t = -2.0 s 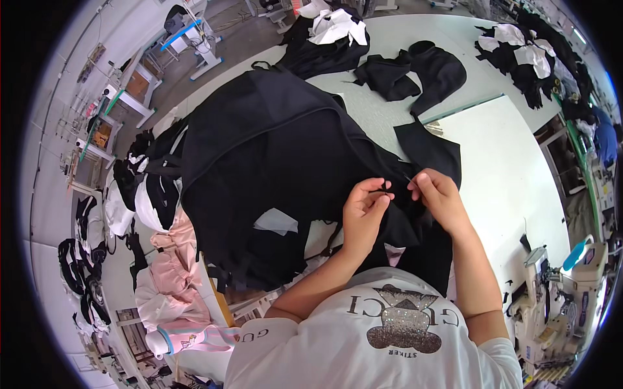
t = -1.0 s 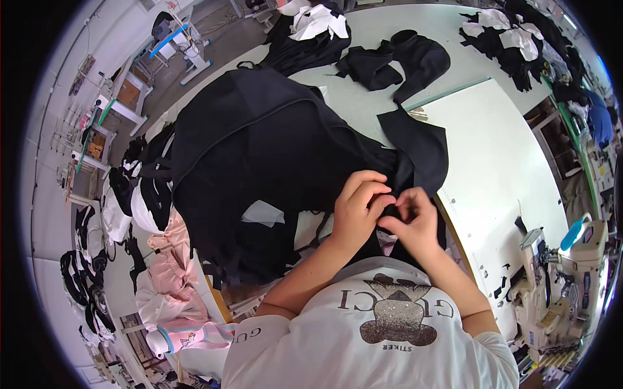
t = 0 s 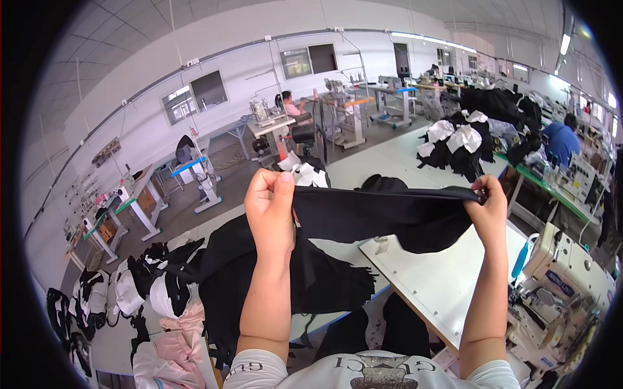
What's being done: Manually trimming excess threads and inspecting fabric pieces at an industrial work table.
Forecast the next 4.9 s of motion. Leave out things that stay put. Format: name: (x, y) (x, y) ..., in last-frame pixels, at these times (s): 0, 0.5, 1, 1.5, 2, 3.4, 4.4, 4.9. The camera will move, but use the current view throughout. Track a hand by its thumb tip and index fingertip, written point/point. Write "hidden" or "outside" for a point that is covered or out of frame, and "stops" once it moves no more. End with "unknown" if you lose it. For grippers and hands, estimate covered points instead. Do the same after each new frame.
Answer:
small metal thread snips: (482, 194) (464, 183) (444, 171) (320, 276) (353, 270) (408, 276) (376, 317) (398, 295)
black fabric panel: (389, 216) (384, 214) (295, 271) (270, 278) (266, 293) (348, 303) (339, 306) (417, 267)
left hand: (287, 172)/(285, 188) (237, 182)/(254, 195) (207, 207)/(228, 217) (226, 213)/(243, 221) (169, 255)/(183, 259) (305, 298)/(300, 287) (314, 266)/(333, 277) (360, 319)/(375, 314)
right hand: (472, 199)/(478, 190) (514, 161)/(521, 146) (427, 188)/(428, 183) (306, 290)/(307, 283) (344, 283)/(345, 281) (406, 294)/(402, 286) (367, 327)/(367, 305) (450, 226)/(448, 216)

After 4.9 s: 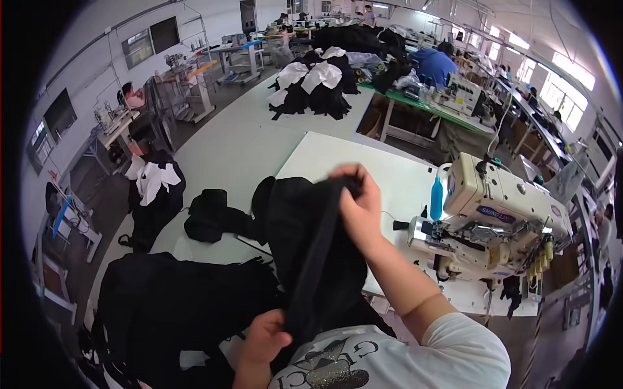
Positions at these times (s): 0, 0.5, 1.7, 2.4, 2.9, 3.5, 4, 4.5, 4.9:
small metal thread snips: (308, 281) (321, 245) (346, 281) (338, 283) (338, 284) (340, 285) (337, 286) (339, 286) (346, 287)
black fabric panel: (316, 253) (280, 257) (297, 261) stops
left hand: (285, 337)/(296, 317) (308, 282)/(314, 273) (329, 289)/(332, 282) (327, 288)/(329, 282) (328, 289)/(329, 283) (330, 291)/(330, 286) (330, 292)/(331, 286) (332, 294)/(332, 288) (323, 290)/(330, 285)
right hand: (338, 188)/(332, 175) (309, 252)/(302, 244) (343, 286)/(347, 275) (335, 289)/(341, 278) (335, 289)/(342, 279) (339, 289)/(345, 281) (335, 291)/(342, 282) (335, 291)/(345, 282) (341, 296)/(346, 283)

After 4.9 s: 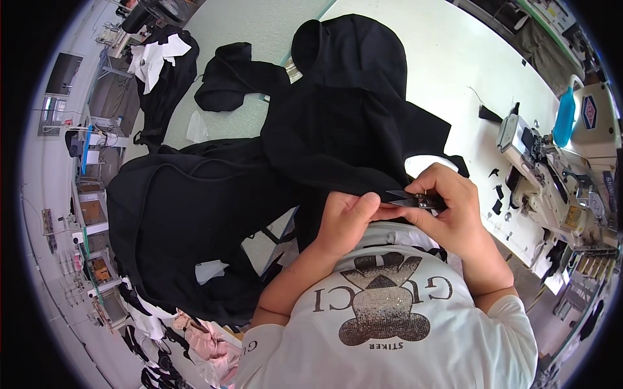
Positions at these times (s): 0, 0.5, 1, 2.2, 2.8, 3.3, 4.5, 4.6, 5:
left hand: (381, 199)/(393, 190) (388, 201)/(396, 191) (385, 201)/(391, 189) (390, 201)/(392, 193) stops

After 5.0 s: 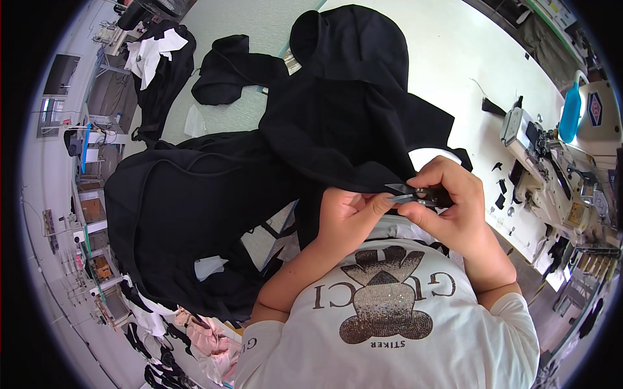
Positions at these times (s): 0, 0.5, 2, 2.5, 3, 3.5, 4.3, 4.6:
small metal thread snips: (418, 195) (448, 183) (414, 192) (418, 193) (412, 194) stops
right hand: (402, 210)/(420, 187) (429, 192)/(440, 172) (408, 199)/(423, 187) (411, 199)/(424, 188) (406, 201)/(422, 188) (409, 203)/(424, 191) (404, 203)/(420, 191) (404, 205)/(419, 189)

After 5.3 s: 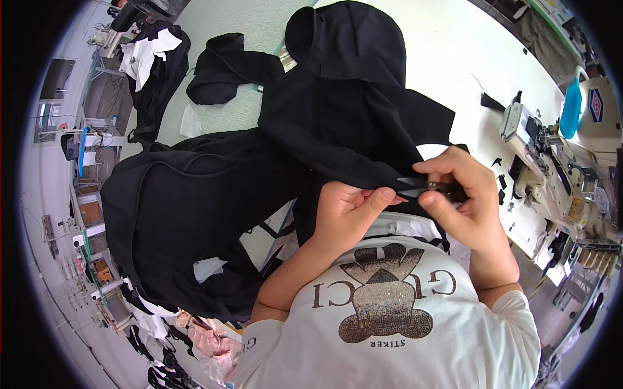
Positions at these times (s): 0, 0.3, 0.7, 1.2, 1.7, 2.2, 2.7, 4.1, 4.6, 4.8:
small metal thread snips: (430, 188) (418, 192) (417, 194) (414, 193) (417, 193) (410, 195) (443, 156) (422, 122) (208, 159) (161, 223)
black fabric panel: (345, 132) (345, 133) (346, 134) (346, 134) (346, 135) (346, 136) (346, 138) (325, 163) (282, 191) (265, 179)
left hand: (390, 191)/(399, 180) (394, 197)/(399, 187) (395, 198)/(398, 189) (398, 197)/(399, 191) (397, 199)/(397, 193) (398, 198)/(397, 192) (395, 200)/(394, 196) (277, 202)/(298, 166) (175, 293)/(189, 293) (129, 312)/(137, 308)
right hand: (420, 198)/(427, 175) (408, 200)/(421, 184) (408, 202)/(421, 189) (405, 203)/(419, 187) (408, 200)/(421, 190) (402, 204)/(417, 188) (454, 160)/(435, 158) (392, 129)/(366, 120) (215, 230)/(212, 199) (195, 277)/(176, 241)

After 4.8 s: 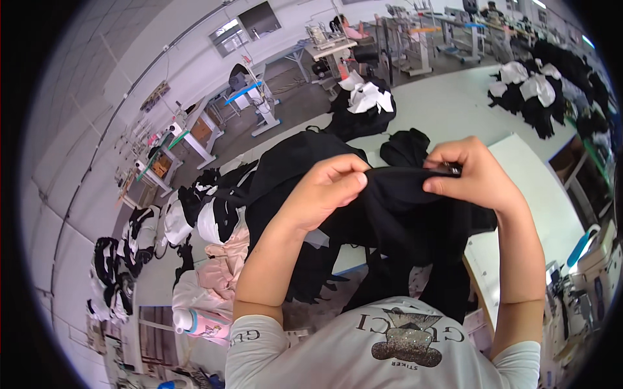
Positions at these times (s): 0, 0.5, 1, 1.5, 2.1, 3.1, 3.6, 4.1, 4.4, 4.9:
small metal thread snips: (447, 169) (465, 176) (444, 253) (421, 209) (412, 227) (401, 241) (401, 245) (428, 259) (464, 231) (556, 126)
black fabric panel: (414, 214) (278, 174) (262, 252) (337, 193) (317, 197) (329, 191) stops
black fabric panel: (483, 218) (483, 218) (483, 218) (483, 218) (483, 218) (419, 200) (426, 199) (439, 201) (473, 206) (501, 184)
left hand: (361, 176)/(363, 180) (179, 227)/(161, 225) (271, 159)/(252, 145) (293, 173)/(287, 162) (395, 239)/(393, 234) (396, 245)/(395, 223) (399, 248)/(398, 224) (410, 233)/(409, 229) (462, 198)/(452, 191) (556, 35)/(540, 23)
right hand: (431, 188)/(438, 177) (439, 185)/(444, 178) (432, 253)/(432, 246) (414, 213)/(414, 213) (405, 232)/(401, 230) (403, 234)/(403, 237) (399, 238)/(400, 236) (402, 264)/(426, 251) (445, 220)/(462, 221) (545, 118)/(557, 115)

